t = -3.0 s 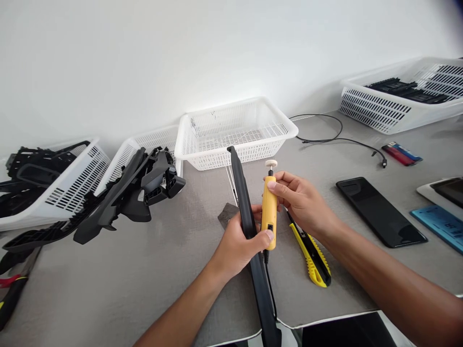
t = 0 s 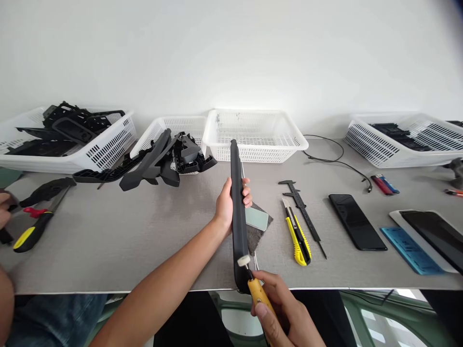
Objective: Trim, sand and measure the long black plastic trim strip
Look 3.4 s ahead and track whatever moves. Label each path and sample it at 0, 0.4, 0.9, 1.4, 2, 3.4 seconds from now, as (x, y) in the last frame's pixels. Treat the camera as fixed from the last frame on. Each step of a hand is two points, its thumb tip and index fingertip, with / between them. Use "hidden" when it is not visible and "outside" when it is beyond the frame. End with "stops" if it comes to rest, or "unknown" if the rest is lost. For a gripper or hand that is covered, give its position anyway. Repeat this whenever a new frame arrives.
yellow rotary tool: (263, 305) (262, 296) (262, 283) (262, 287) (259, 269) (256, 236)
right hand: (256, 296)/(247, 277) (252, 288)/(246, 268) (253, 270)/(247, 256) (251, 274)/(246, 261) (250, 253)/(245, 242) (242, 209)/(242, 207)

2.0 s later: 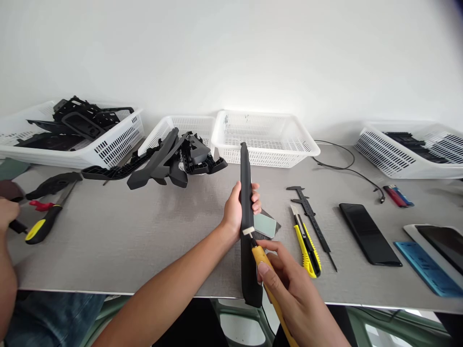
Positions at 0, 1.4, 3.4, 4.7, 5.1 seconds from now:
long black plastic trim strip: (247, 215) (247, 216) (248, 219) (261, 228) (266, 229)
yellow rotary tool: (269, 280) (267, 243) (260, 198) (308, 240) (306, 238)
left hand: (241, 180)/(257, 188) (240, 178)/(255, 188) (243, 176)/(251, 192) (277, 204)/(281, 198) (281, 206)/(287, 209)
right hand: (260, 262)/(253, 249) (253, 214)/(250, 212) (245, 175)/(248, 176) (304, 211)/(291, 208) (299, 208)/(286, 207)

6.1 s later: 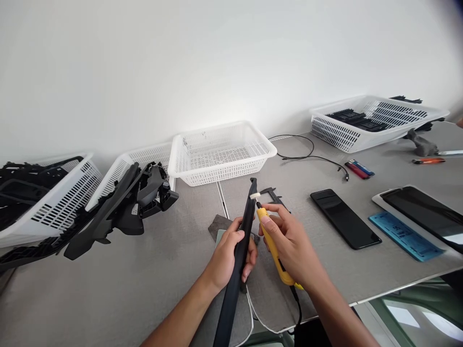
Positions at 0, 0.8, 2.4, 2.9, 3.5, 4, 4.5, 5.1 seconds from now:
long black plastic trim strip: (239, 258) (239, 261) (218, 249) (219, 250) (220, 252) (220, 254) (221, 255) (222, 263)
yellow rotary tool: (274, 244) (273, 261) outside outside (318, 342) (278, 273) (271, 241) (259, 241)
left hand: (245, 228)/(256, 220) (244, 227)/(255, 225) (203, 206)/(215, 200) (201, 205)/(212, 198) (204, 203)/(217, 198) (204, 204)/(217, 200) (208, 205)/(221, 200) (214, 206)/(225, 201)
right hand: (261, 214)/(257, 212) (257, 226)/(253, 224) outside/(238, 323) unknown

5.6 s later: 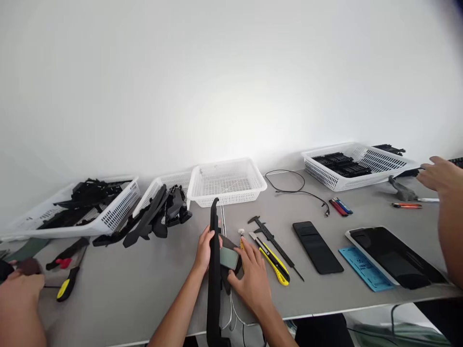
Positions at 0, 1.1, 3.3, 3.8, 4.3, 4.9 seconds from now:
long black plastic trim strip: (214, 267) (201, 298) hidden (204, 221) (201, 235) (200, 232)
yellow rotary tool: (243, 249) (230, 272) stops
gray sandpaper sheet: (226, 274) (226, 274) (194, 206) (208, 236) (209, 271) (207, 275)
pale green sanding block: (229, 257) (234, 244) hidden hidden (225, 242) (225, 242)
left hand: (216, 228)/(222, 223) (176, 268)/(187, 260) unknown
right hand: (235, 269)/(233, 250) (240, 251)/(244, 240) (197, 214)/(191, 211) (207, 244)/(201, 241) (209, 287)/(200, 288) (207, 293)/(193, 294)

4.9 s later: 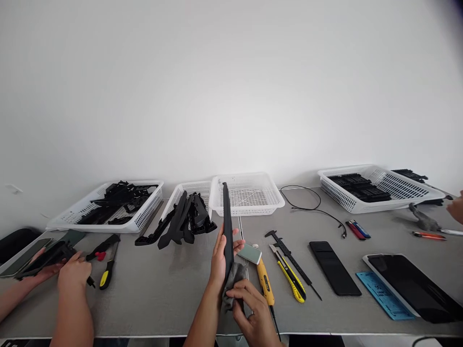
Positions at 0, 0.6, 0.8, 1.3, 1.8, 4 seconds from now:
long black plastic trim strip: (229, 241) (240, 253) (230, 262) (226, 265) (221, 273) hidden
gray sandpaper sheet: (236, 281) (253, 222) (262, 197) (226, 245) stops
black caliper: (290, 256) (290, 256) (290, 256) (290, 256) (290, 256) (262, 254)
left hand: (227, 235)/(229, 224) (243, 268)/(241, 241) (226, 281)/(229, 255) (224, 259)/(235, 259) (232, 272)/(224, 269) unknown
right hand: (237, 298)/(226, 296) (252, 229)/(244, 226) (264, 201)/(259, 197) (262, 262)/(256, 257) (298, 282)/(294, 273) (261, 257)/(252, 268)

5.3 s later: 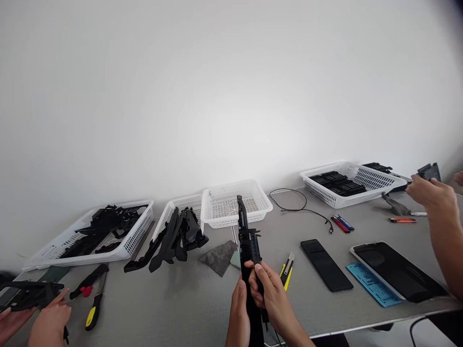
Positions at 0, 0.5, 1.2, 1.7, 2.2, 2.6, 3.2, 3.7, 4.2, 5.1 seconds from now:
long black plastic trim strip: (247, 267) (247, 267) (265, 278) (237, 255) (239, 256) (238, 255) stops
black caliper: (256, 258) (258, 254) (282, 260) (255, 289) (256, 287) (255, 286) (257, 288) (257, 289) (256, 289) (253, 289)
left hand: (240, 279)/(249, 273) (248, 304)/(254, 291) (262, 302)/(276, 313) (241, 276)/(250, 274) (240, 277)/(249, 277) (241, 277)/(251, 276) (242, 278)/(254, 279) (239, 277)/(254, 288) (241, 277)/(253, 293) (239, 276)/(254, 284)
right hand: (255, 264)/(246, 270) (256, 258)/(247, 263) (281, 263)/(274, 275) (258, 303)/(256, 329) (257, 296)/(253, 310) (259, 296)/(256, 319) (259, 299)/(254, 314) (259, 301)/(254, 314) stops

